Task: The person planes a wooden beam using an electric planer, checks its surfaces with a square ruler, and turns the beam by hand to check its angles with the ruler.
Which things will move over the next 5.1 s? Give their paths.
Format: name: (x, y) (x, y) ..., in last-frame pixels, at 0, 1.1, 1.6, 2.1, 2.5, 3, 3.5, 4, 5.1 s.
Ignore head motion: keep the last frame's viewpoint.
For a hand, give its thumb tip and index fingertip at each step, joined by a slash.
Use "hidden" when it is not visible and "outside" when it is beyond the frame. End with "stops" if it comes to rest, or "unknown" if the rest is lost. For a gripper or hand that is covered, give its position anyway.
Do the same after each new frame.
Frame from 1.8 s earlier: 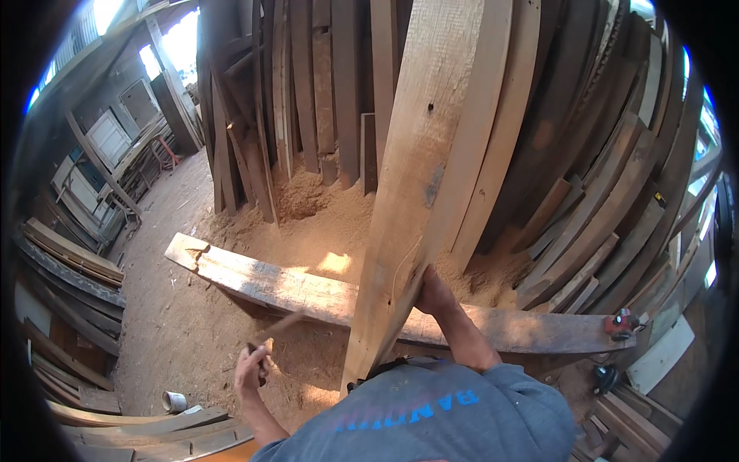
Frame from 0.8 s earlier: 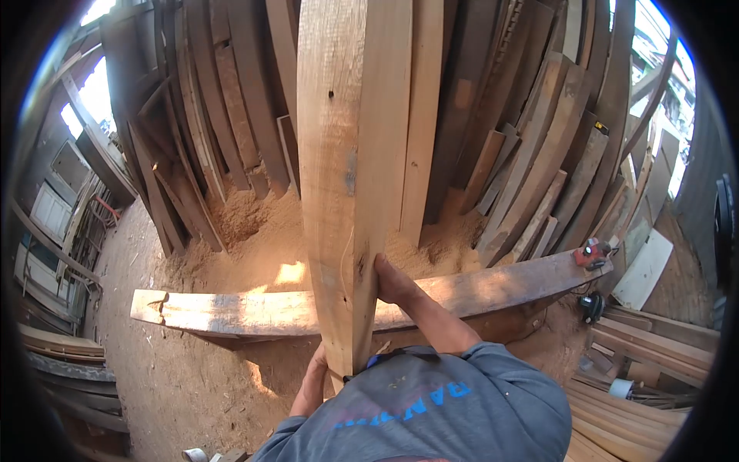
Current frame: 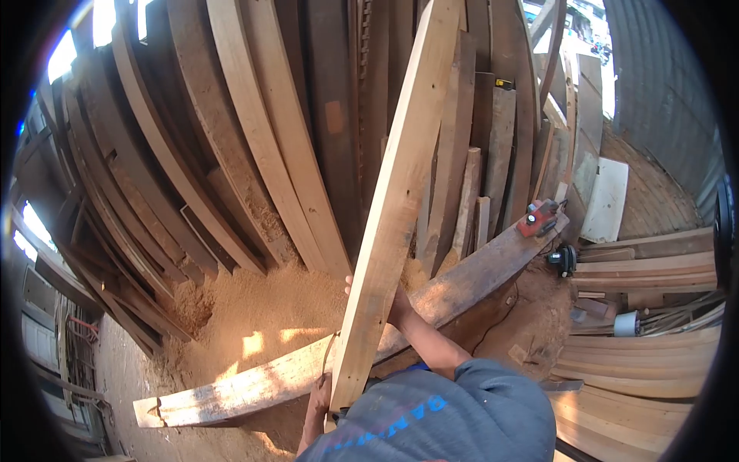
long pale wooden beam: (383, 248) (376, 346) (366, 361) (351, 364) (342, 361) (333, 351) (343, 345) (406, 330) (496, 244)
metal try square with black handle: (327, 356) (295, 366) (293, 366) (294, 360) (292, 361) (291, 355) (323, 345) (456, 343) (589, 214)
left hand: (328, 373)/(333, 379) (304, 393)/(302, 386) (301, 384)/(295, 386) (302, 378)/(296, 380) (293, 378)/(289, 378) (288, 367)/(286, 368) (330, 345)/(331, 342) (469, 341)/(464, 330) (519, 240)/(509, 224)
right hand: (383, 272)/(361, 270) (400, 334)/(390, 325) (399, 350)/(391, 341) (393, 329)/(422, 340) (387, 330)/(413, 341) (375, 320)/(409, 330) (416, 334)/(415, 336) (454, 355)/(456, 340) (584, 224)/(582, 227)

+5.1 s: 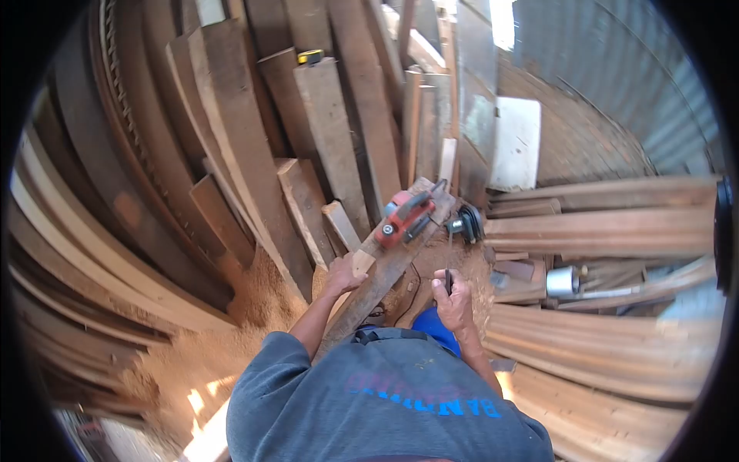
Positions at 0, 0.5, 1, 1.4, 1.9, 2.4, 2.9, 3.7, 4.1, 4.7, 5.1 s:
long pale wooden beam: (329, 298) (280, 355) (278, 373) (266, 393) (258, 407) (285, 410) (301, 432) (294, 416) (294, 406) (291, 421) (277, 433)
metal try square with black handle: (449, 256) (362, 194) (341, 259) (328, 261) (326, 263) (363, 272) (384, 290) (378, 281) (371, 276) stops
left hand: (366, 277)/(351, 254) (372, 268)/(350, 246) (422, 300)/(412, 306) (438, 330)/(436, 332) (419, 338)/(421, 341) (393, 307)/(387, 297) (417, 332)/(412, 326) (414, 309)/(421, 330) (410, 307)/(410, 321) (427, 298)/(411, 308) (434, 311)/(429, 313)
right hand: (437, 280)/(439, 277) (379, 212)/(377, 207) (365, 266)/(349, 253) (369, 276)/(349, 264) (366, 276)/(344, 264) (398, 287)/(384, 287) (424, 313)/(419, 316) (401, 309)/(404, 298) (393, 306)/(407, 302) (404, 314)/(411, 312) (403, 306)/(409, 301)

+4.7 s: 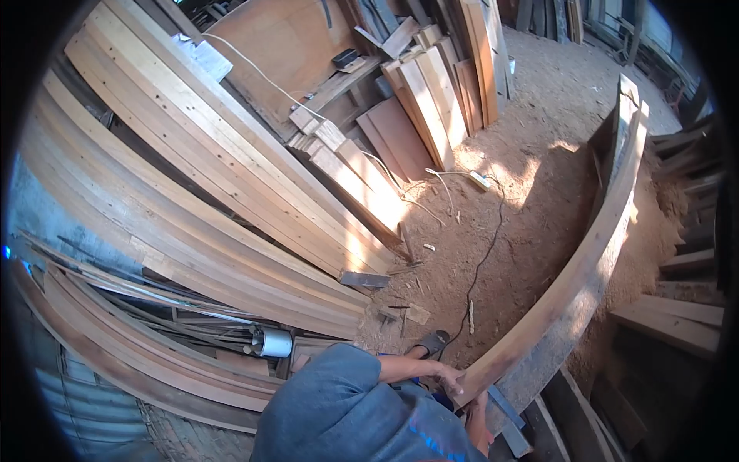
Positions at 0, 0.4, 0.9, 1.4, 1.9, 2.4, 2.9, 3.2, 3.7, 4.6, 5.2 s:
long pale wooden beam: (595, 254) (601, 233) (604, 233) (583, 263) (586, 261) (583, 271) (580, 271) (584, 259) (582, 255) (582, 253) (586, 241)
metal try square with black handle: (503, 405) (504, 407) (506, 405) (507, 405) (511, 404) (528, 403) (511, 392) (509, 382) (497, 390) (512, 399) (487, 399)
left hand: (462, 396)/(471, 378) (446, 371)/(446, 366) (400, 359)/(394, 361) (443, 357)/(440, 346) (478, 386)/(482, 360) (472, 384)/(474, 361) (480, 359)/(481, 366) (480, 357)/(469, 363) (465, 355)/(458, 349) (475, 377)/(463, 364) (464, 362)/(451, 346)
right hand: (478, 371)/(467, 370) (477, 378)/(467, 379) (482, 382)/(473, 385) (480, 377)/(472, 376) (490, 386)/(483, 388) (507, 390)/(502, 390) (470, 381)/(485, 392) (464, 376)/(481, 384) (466, 364)/(467, 367) (482, 381)/(481, 386) (479, 369)/(467, 362)

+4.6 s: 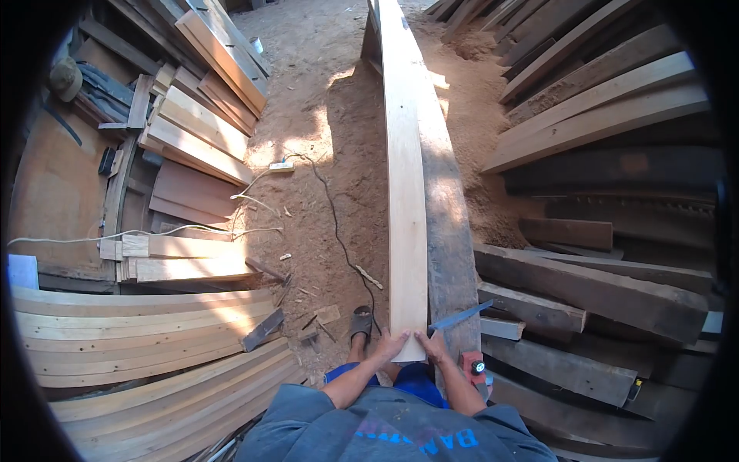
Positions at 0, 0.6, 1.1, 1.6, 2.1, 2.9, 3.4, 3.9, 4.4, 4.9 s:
long pale wooden beam: (404, 156) (395, 147) (401, 163) (400, 166) (417, 165) outside hidden (418, 273) (381, 229) (388, 235)
metal try square with black handle: (457, 318) (435, 339) (435, 340) (447, 327) (458, 341) (481, 335) (495, 318) (573, 276) (459, 324) (446, 334)
left hand: (407, 332)/(389, 330) (377, 341)/(359, 333) (389, 342)/(373, 319) (399, 337)/(390, 315) (402, 345)/(418, 339) unknown
right hand: (416, 331)/(421, 332) (401, 327)/(388, 329) (387, 329)/(380, 327) (410, 334)/(410, 342) (439, 351)/(435, 361) (474, 346)/(474, 350) (493, 334)/(489, 329) (586, 344)/(584, 325) (521, 344)/(516, 344) (503, 344)/(499, 347)

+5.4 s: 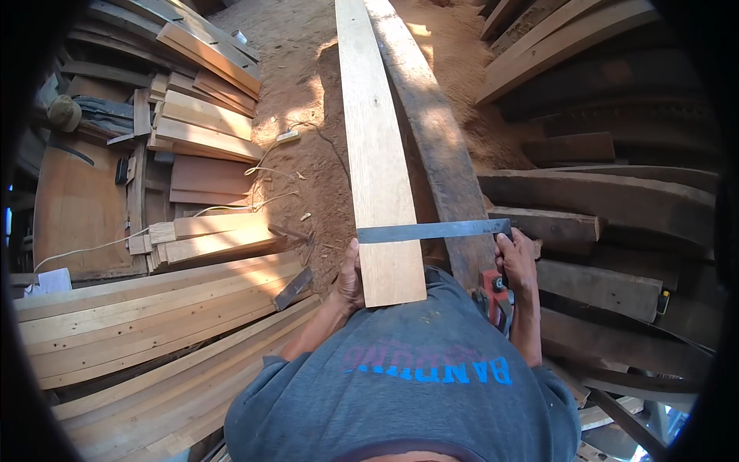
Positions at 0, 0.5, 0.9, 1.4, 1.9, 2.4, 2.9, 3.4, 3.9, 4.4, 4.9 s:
long pale wooden beam: (375, 139) (368, 123) (365, 114) (374, 111) (375, 103) (398, 126) (426, 143) (455, 135) (464, 120) (493, 120) (482, 104)
metal try square with black handle: (445, 230) (433, 206) (389, 153) (348, 120) (367, 109) (553, 261) (524, 344) (539, 339) (677, 336) (620, 233) (607, 232)
left hand: (355, 238)/(388, 236) (356, 223)/(400, 216) (360, 218)/(384, 214) (393, 237)/(401, 216) (390, 234)/(407, 227) (368, 232)/(406, 225) (383, 242)/(423, 239) (413, 245)/(451, 240) (438, 226)/(472, 219) (468, 231)/(495, 219) (466, 224)/(493, 222)
right hand: (500, 234)/(496, 240) (492, 225)/(486, 221) (449, 168)/(445, 166) (415, 128)/(399, 118) (415, 126)/(412, 123) (546, 270)/(546, 269) (500, 359)/(501, 359) (532, 348)/(530, 347) (659, 357)/(657, 350) (603, 236)/(606, 233) (592, 249)/(598, 241)

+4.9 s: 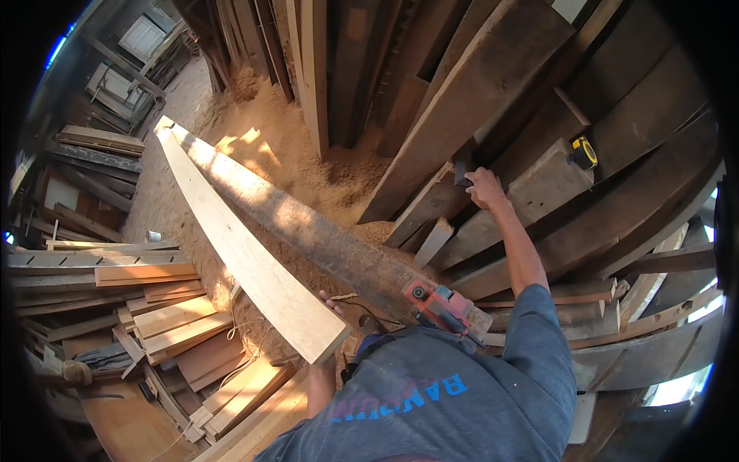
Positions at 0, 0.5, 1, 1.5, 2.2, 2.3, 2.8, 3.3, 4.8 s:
long pale wooden beam: (229, 240) (229, 239) (230, 238) (232, 238) (185, 258) (165, 258) (132, 271) (135, 267) (106, 344)
left hand: (291, 313)/(312, 292) (294, 313)/(313, 294) (296, 311)/(318, 292) (296, 313)/(317, 294) (201, 305)/(227, 261) (171, 298)/(184, 255) (136, 294)/(136, 256) (135, 300)/(142, 255) (142, 377)/(141, 331)
right hand: (465, 193)/(466, 179) (466, 189)/(465, 181) (465, 187)/(467, 175) (469, 163)/(470, 169) (404, 240)/(406, 235) (390, 259)/(392, 250) (417, 276)/(421, 268) (393, 283)/(397, 259) (156, 396)/(119, 365)

